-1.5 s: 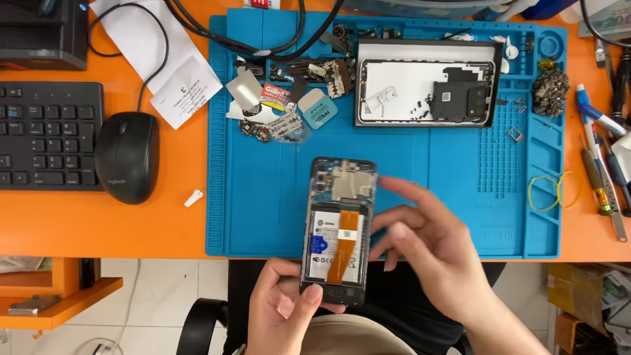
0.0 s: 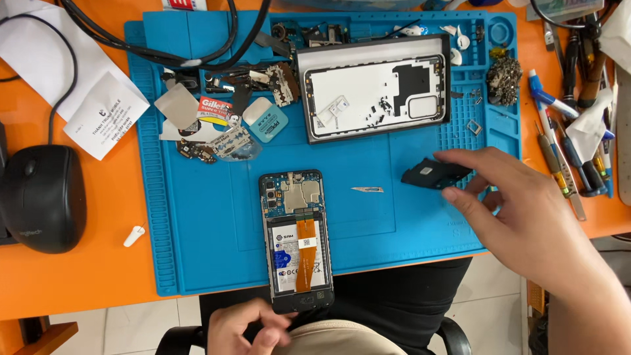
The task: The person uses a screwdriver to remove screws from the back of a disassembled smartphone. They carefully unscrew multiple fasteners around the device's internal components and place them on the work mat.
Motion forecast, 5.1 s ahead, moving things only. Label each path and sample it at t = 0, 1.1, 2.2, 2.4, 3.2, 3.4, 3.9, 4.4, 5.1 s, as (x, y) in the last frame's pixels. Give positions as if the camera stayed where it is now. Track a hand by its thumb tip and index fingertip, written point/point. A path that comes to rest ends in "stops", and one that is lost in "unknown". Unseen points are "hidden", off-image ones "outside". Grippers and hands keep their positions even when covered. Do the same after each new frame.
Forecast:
opened smartphone: (297, 241) (297, 241) (297, 241) (297, 241) (297, 241) (297, 241) (299, 237) (290, 235) (289, 231)
black motherboard cover plate: (436, 175) (279, 321) (283, 194) (283, 194) (281, 191) (278, 192) (294, 194) (282, 194) (283, 197)
left hand: (278, 317)/(289, 327) (286, 322)/(274, 313) (263, 186)/(260, 183) (264, 190)/(259, 180) (258, 192)/(250, 180) (254, 191)/(256, 184) (285, 229)/(291, 196) (300, 226)/(307, 198) (306, 217)/(307, 194)
right hand: (452, 192)/(437, 154) (300, 330)/(297, 311) (314, 195)/(317, 182) (316, 192)/(316, 177) (316, 197)/(315, 173) (318, 193)/(298, 174) (325, 215)/(313, 194) (310, 196)/(307, 186) (319, 196)/(311, 189)

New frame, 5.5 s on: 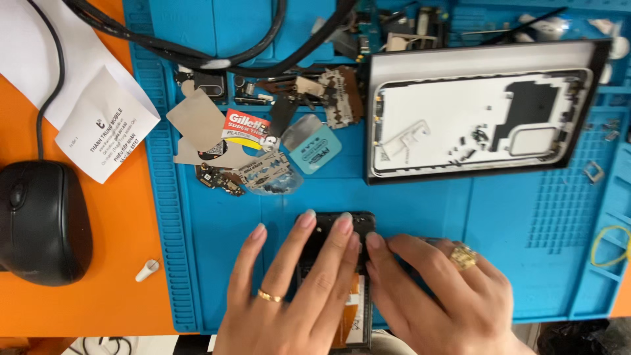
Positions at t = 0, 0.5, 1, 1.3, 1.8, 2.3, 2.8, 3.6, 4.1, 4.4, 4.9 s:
opened smartphone: (337, 281) (339, 301) (348, 291) stops
black motherboard cover plate: (333, 237) (337, 245) (347, 236) stops
yellow precision screwdriver: hidden hidden hidden hidden hidden hidden outside outside (591, 204) (589, 189) (463, 341)
white cleaning wipe: hidden outside outside outside outside outside outside (559, 292) stops
left hand: (357, 278)/(363, 240) outside/(345, 247) (330, 353)/(307, 251) outside/(299, 261) outside/(309, 240) outside/(334, 265) outside/(330, 264) outside/(328, 251) outside/(325, 256) outside/(327, 264) (344, 350)/(311, 285)
right hand: (369, 260)/(367, 248) (547, 327)/(547, 296) outside outside outside outside outside outside (549, 191)/(549, 172) (548, 169)/(545, 159) (435, 348)/(413, 299)

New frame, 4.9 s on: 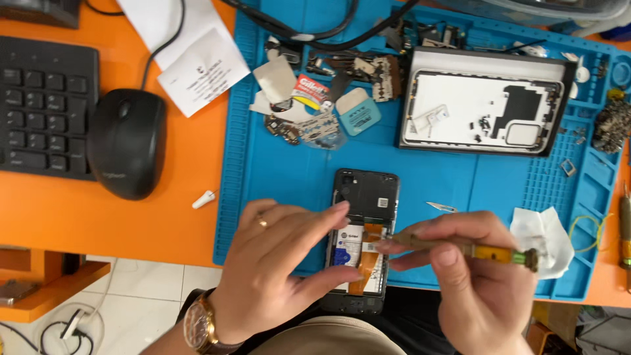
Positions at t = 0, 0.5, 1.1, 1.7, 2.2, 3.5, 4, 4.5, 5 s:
yellow precision screwdriver: (463, 250) (426, 267) (423, 269) (424, 271) (424, 266) (473, 232) (468, 235) (453, 236) (440, 230)
left hand: (360, 274)/(345, 206) (345, 259)/(342, 247) (339, 255)/(345, 243) (336, 255)/(344, 241) (334, 254)/(343, 242) (335, 245)/(349, 238) (353, 256)/(355, 244) (352, 261)/(357, 249) (350, 261)/(350, 249)
right hand: (443, 248)/(423, 231) (407, 262)/(392, 250) (409, 261)/(395, 252) (411, 266)/(396, 254) (409, 260)/(395, 254) (449, 224)/(436, 216) (444, 226)/(433, 226) (428, 249)/(438, 194) (426, 266)/(467, 235)

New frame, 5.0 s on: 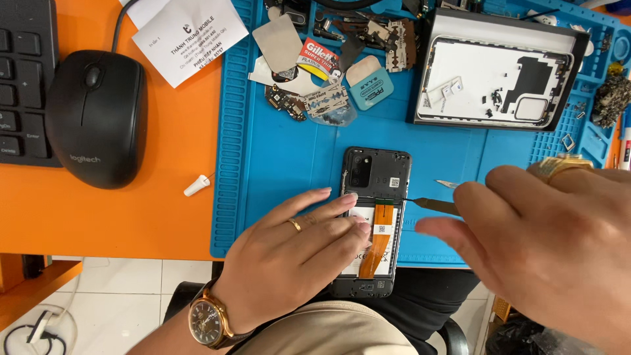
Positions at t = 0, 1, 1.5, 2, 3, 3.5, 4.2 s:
yellow precision screwdriver: (449, 208) (506, 252) (459, 252) (455, 249) (455, 248) (427, 203) hidden
left hand: (360, 246)/(361, 233) (355, 246)/(361, 229) (354, 245)/(356, 230) (351, 243)/(357, 227) (350, 239)/(355, 220) (364, 266)/(370, 247) (361, 260)/(368, 243)
right hand: (435, 245)/(477, 212) (476, 237)/(474, 222) (450, 249)/(451, 237) (450, 249)/(445, 233) (448, 248)/(448, 230) (406, 198)/(414, 191) (390, 237)/(365, 203)

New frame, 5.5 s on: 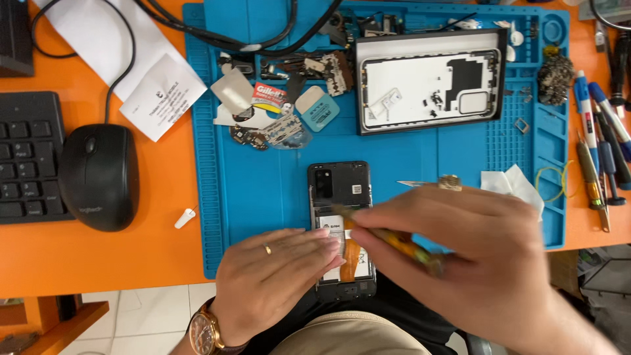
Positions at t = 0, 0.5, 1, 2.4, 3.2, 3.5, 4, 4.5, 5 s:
yellow precision screwdriver: (392, 240) (403, 268) (396, 269) (410, 320) (388, 320) (354, 292) (380, 303) (414, 318) (413, 278)
left hand: (340, 266)/(336, 250) (327, 255)/(322, 244) (326, 257)/(323, 244) (336, 256)/(334, 242) (337, 258)/(330, 249) (324, 251)/(333, 240) (323, 251)/(335, 238) (336, 257)/(334, 244) (331, 257)/(335, 242)
right hand: (355, 232)/(360, 223) (389, 269)/(392, 252) (377, 267)/(385, 253) (396, 311)/(398, 312) (377, 326)/(349, 292) (357, 315)/(405, 318) (352, 313)/(338, 273) (382, 308)/(386, 302) (401, 285)/(410, 260)

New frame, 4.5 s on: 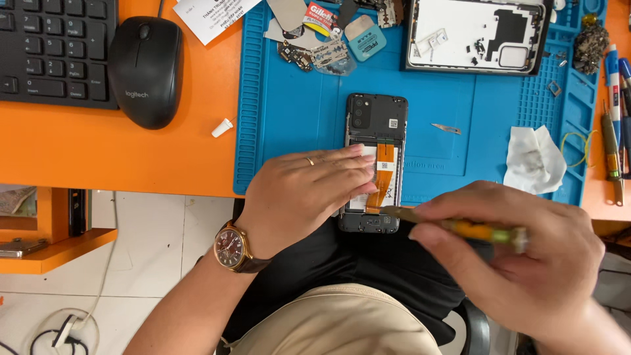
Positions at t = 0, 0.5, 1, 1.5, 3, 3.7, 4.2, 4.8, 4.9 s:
yellow precision screwdriver: (454, 227) (449, 200) (447, 202) (455, 239) hidden (406, 195) (394, 192) (400, 214) (394, 226)
right hand: (420, 219)/(425, 214) (440, 201)/(445, 189) (435, 201)/(441, 189) (443, 239)/(443, 230) (419, 248)/(405, 232) (418, 221)/(427, 201) (407, 217)/(418, 200) (409, 236)/(422, 223) (402, 244)/(415, 236)

